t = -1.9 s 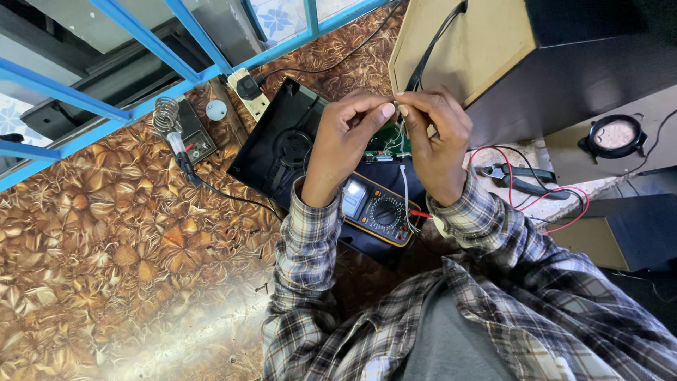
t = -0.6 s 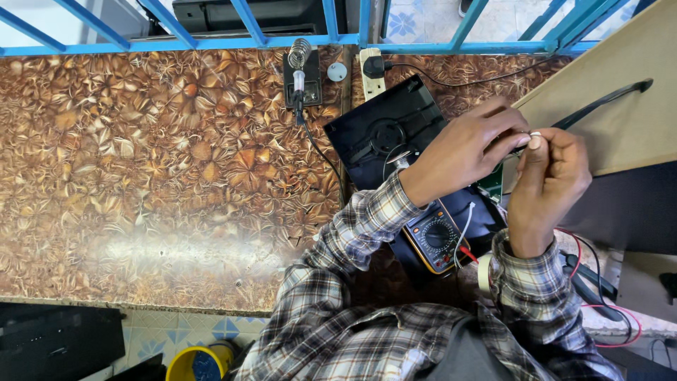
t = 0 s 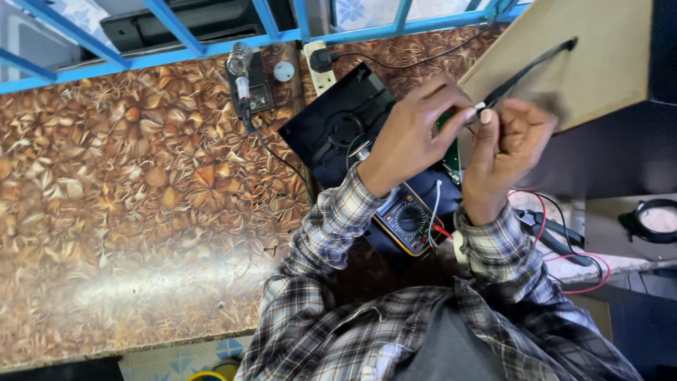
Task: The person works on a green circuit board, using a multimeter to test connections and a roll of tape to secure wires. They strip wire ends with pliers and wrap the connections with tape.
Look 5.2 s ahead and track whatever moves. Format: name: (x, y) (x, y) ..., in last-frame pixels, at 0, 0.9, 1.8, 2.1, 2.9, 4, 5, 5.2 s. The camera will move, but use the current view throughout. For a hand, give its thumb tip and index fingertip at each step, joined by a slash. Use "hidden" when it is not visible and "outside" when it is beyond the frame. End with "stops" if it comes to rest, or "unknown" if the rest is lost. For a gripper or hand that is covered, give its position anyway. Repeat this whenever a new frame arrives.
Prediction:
black speaker cable: (521, 73) (496, 81) (528, 68) (531, 68) (532, 64) (531, 70) (527, 74) (525, 76)
right hand: (492, 110)/(504, 104) (488, 103)/(486, 107) (506, 109)/(503, 108) (497, 112)/(491, 109) (485, 108)/(491, 97) (493, 110)/(520, 100) (483, 116)/(515, 98) (486, 122)/(497, 121)

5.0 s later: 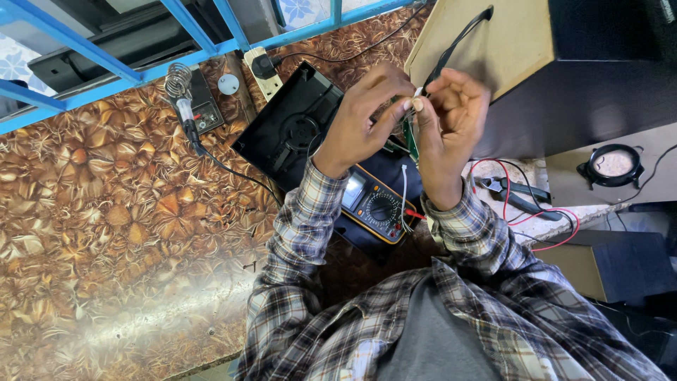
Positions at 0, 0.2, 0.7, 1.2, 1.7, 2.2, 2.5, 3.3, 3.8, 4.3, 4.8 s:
left hand: (407, 101)/(415, 99) (409, 101)/(417, 97) (408, 99)/(416, 96) (413, 106)/(415, 108) (410, 103)/(410, 102) (406, 99)/(406, 100) (401, 97)/(404, 69) (410, 96)/(414, 94) stops
right hand: (420, 97)/(446, 74) (424, 102)/(435, 99) (421, 100)/(420, 92) (431, 104)/(430, 106) (425, 101)/(420, 92) (419, 97)/(414, 93) (422, 98)/(419, 92) stops

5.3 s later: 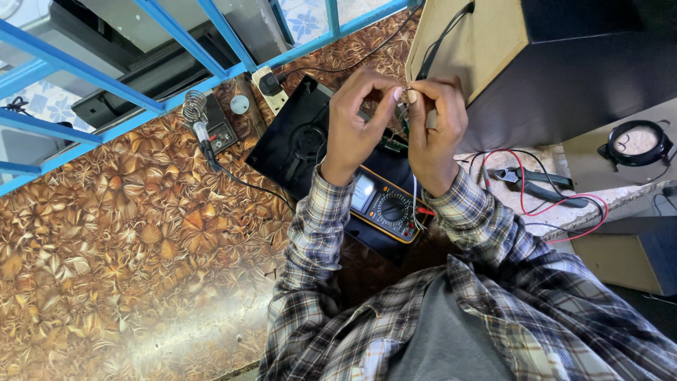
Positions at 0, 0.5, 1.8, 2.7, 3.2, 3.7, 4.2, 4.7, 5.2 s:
left hand: (397, 89)/(398, 96) (397, 88)/(396, 99) (397, 87)/(400, 99) (383, 92)/(397, 93) (399, 99)/(404, 91) (386, 90)/(402, 87) (396, 98)/(397, 91) (393, 92)/(393, 100) (394, 91)/(395, 97)
right hand: (415, 94)/(412, 87) (414, 92)/(408, 84) (406, 91)/(399, 87) (406, 91)/(404, 94) (406, 89)/(401, 90) (407, 89)/(400, 89) (407, 92)/(404, 95) (408, 95)/(400, 86) (396, 97)/(394, 90)

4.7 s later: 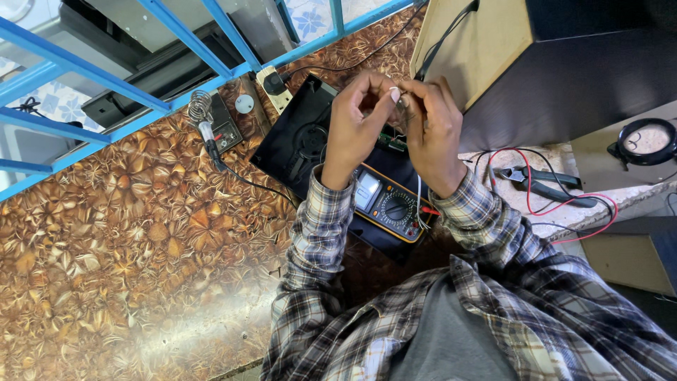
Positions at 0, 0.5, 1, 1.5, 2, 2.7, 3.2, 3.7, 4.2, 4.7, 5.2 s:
left hand: (396, 91)/(396, 99) (397, 90)/(399, 96) (396, 89)/(390, 88) (397, 92)/(399, 83) (393, 93)/(391, 92) (391, 93)/(392, 105) (394, 114)/(395, 103) (395, 97)/(400, 90) (397, 97)/(395, 97) (394, 98)/(385, 108) (380, 99)/(381, 116)

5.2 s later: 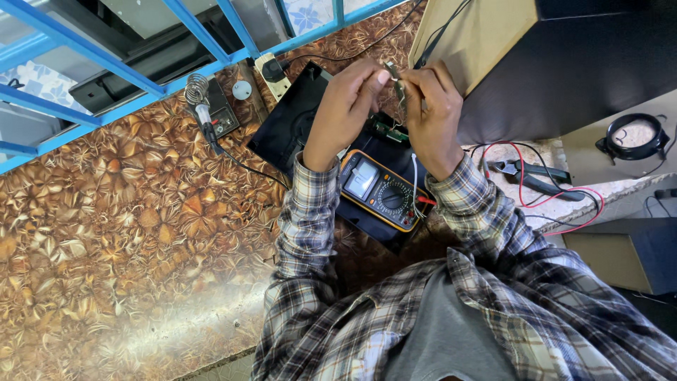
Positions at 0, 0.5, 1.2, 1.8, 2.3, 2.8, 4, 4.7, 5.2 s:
black speaker cable: (440, 32) (434, 41) (432, 59) (431, 59) (429, 71) (436, 77) (438, 83) stops
green circuit board with wires: (389, 127) (389, 127) (389, 127) (389, 127) (398, 119) (406, 126) (410, 132) (405, 122) (407, 122)
left hand: (386, 75)/(385, 95) (398, 77)/(390, 90) (407, 71)/(407, 90) (415, 78)/(414, 94) (407, 74)/(403, 85) (413, 77)/(405, 92) (436, 107)/(424, 84) (434, 110)/(436, 79) (418, 109)/(419, 85)
right hand: (408, 77)/(401, 75) (409, 80)/(404, 72) (404, 116)/(429, 91) (407, 94)/(422, 81) (418, 93)/(413, 97) (430, 101)/(421, 98) (427, 111)/(426, 95) (426, 116)/(433, 93) (426, 115)/(441, 89)

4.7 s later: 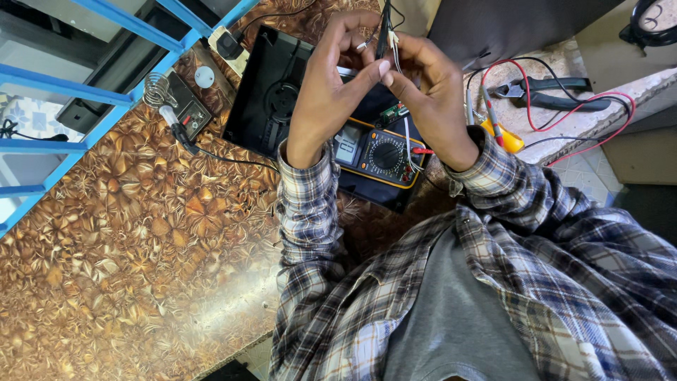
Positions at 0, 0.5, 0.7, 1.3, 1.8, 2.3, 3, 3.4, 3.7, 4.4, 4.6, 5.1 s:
black speaker cable: (384, 30) (384, 30) (386, 31) (386, 30) (390, 32) (391, 32) (394, 32) (396, 31) (401, 27) (423, 17) (416, 9) (412, 0)
green circuit board with wires: (370, 76) (372, 77) (375, 76) (376, 80) (380, 86) (385, 88) (386, 84) (387, 81) (392, 78) (420, 81) stops
left hand: (387, 62)/(379, 23) (368, 66)/(361, 37) (366, 67)/(366, 74) (371, 60)/(377, 63) (378, 61)/(377, 68) (377, 63)/(372, 70) (380, 64)/(377, 68) (381, 64)/(380, 68) (388, 64)/(383, 67) (416, 63)/(414, 66) (418, 62)/(413, 69) (415, 62)/(416, 65)
right hand: (382, 70)/(385, 38) (384, 67)/(391, 32) (387, 67)/(396, 32) (390, 63)/(382, 62) (383, 64)/(390, 66) (389, 59)/(392, 68) (391, 60)/(394, 68) (394, 61)/(403, 73) (402, 62)/(411, 73) (436, 55)/(444, 58) (433, 54)/(438, 55) (436, 57)/(444, 63)

